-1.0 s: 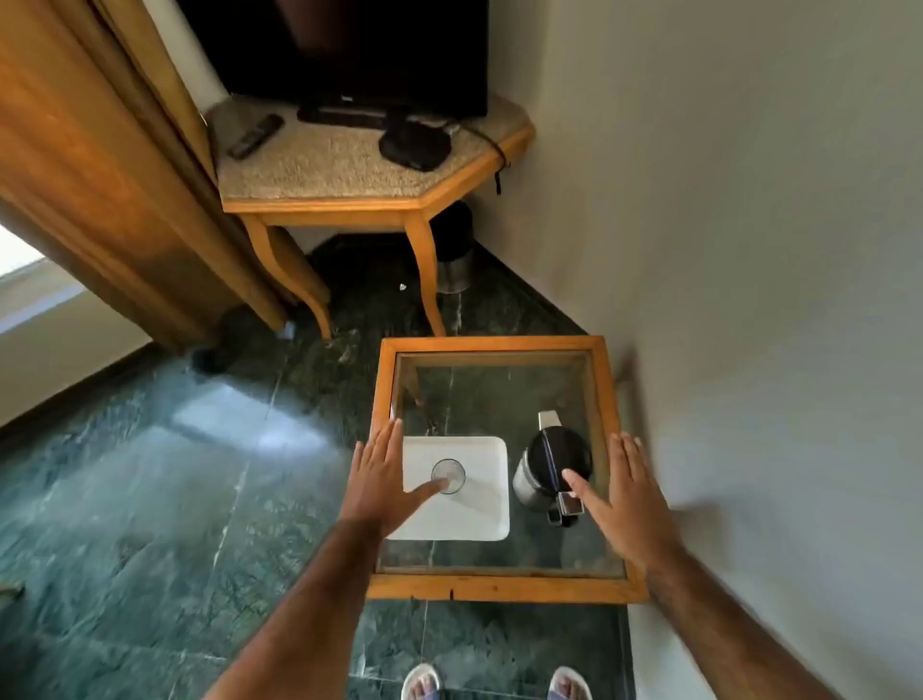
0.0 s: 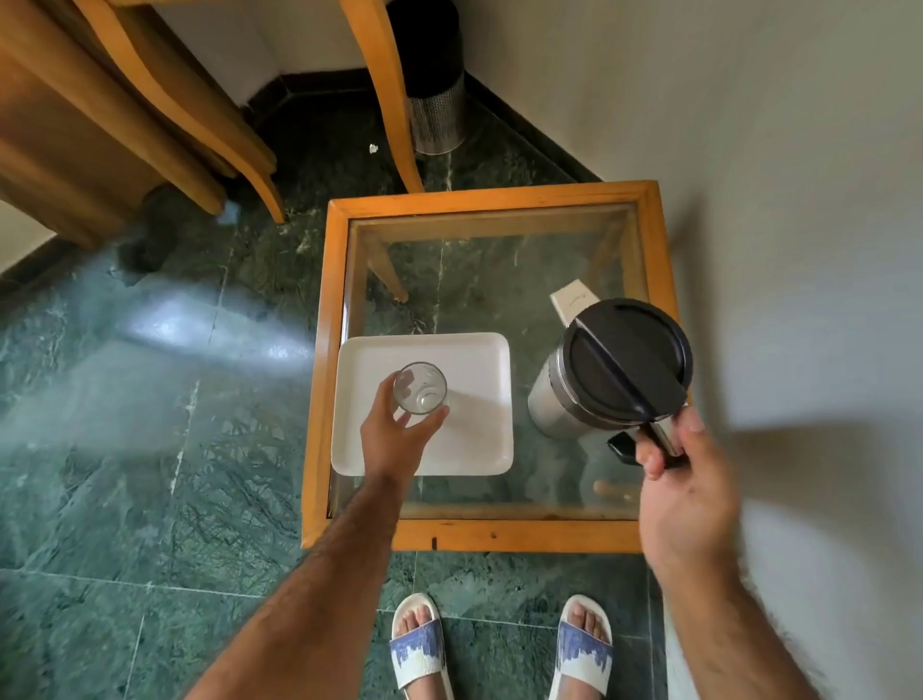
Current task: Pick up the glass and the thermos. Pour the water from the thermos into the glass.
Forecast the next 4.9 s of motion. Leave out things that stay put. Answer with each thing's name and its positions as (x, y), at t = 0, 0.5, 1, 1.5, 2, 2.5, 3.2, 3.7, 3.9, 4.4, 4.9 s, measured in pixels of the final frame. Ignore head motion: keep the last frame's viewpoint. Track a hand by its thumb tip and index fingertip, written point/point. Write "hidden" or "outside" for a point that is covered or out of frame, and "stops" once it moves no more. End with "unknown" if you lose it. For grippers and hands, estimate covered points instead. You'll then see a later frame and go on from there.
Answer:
clear drinking glass: (420, 390) (395, 355) hidden hidden hidden hidden hidden hidden hidden hidden hidden
steel thermos with black lid and handle: (603, 375) (749, 412) hidden hidden hidden hidden hidden hidden hidden hidden hidden
left hand: (449, 412)/(413, 379) (441, 404)/(399, 331) unknown
right hand: (676, 413)/(653, 433) outside unknown

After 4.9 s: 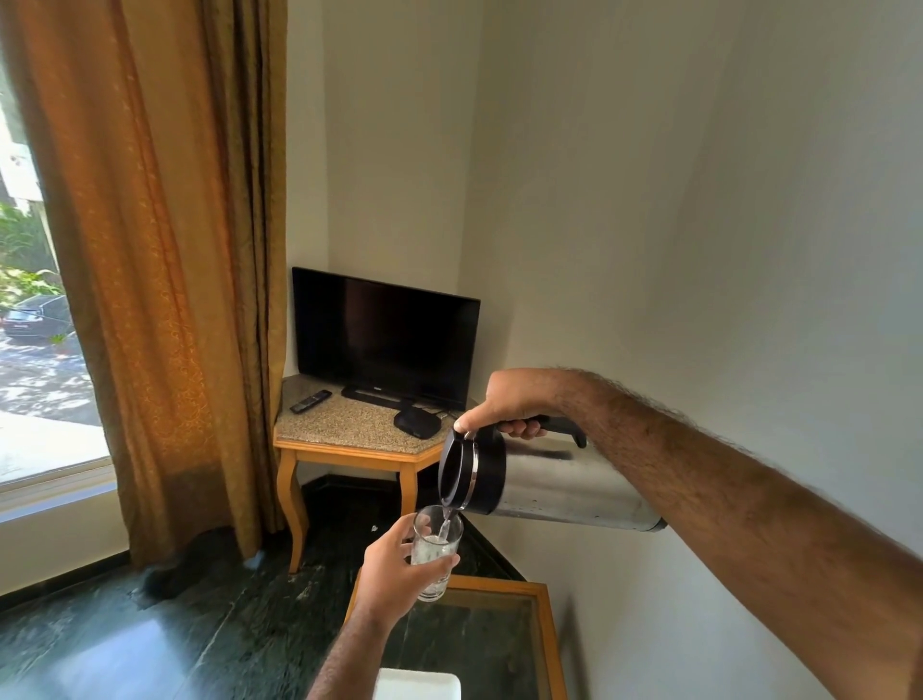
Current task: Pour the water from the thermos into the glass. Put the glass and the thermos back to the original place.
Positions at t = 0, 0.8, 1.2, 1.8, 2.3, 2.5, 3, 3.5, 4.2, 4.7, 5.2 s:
clear drinking glass: (434, 553) (432, 554) (438, 554) (437, 552) (436, 548) (432, 547) (432, 547) (424, 579) (405, 682) outside outside
steel thermos with black lid and handle: (548, 478) (547, 481) (548, 482) (549, 485) (546, 490) (544, 496) (525, 539) (516, 572) (515, 639) (513, 674) (511, 684)
left hand: (460, 563)/(437, 527) (460, 564)/(434, 527) (462, 566)/(435, 524) (463, 565)/(437, 521) (462, 560)/(438, 521) (459, 560)/(434, 519) (458, 561)/(427, 524) (447, 597)/(420, 565) outside/(406, 669) outside outside
right hand: (457, 424)/(503, 433) (455, 421)/(491, 436) (453, 423)/(496, 436) (455, 427)/(498, 438) (459, 425)/(506, 440) (466, 425)/(511, 445) (535, 431)/(555, 488) (555, 552)/(539, 572) (551, 662)/(536, 661) outside outside

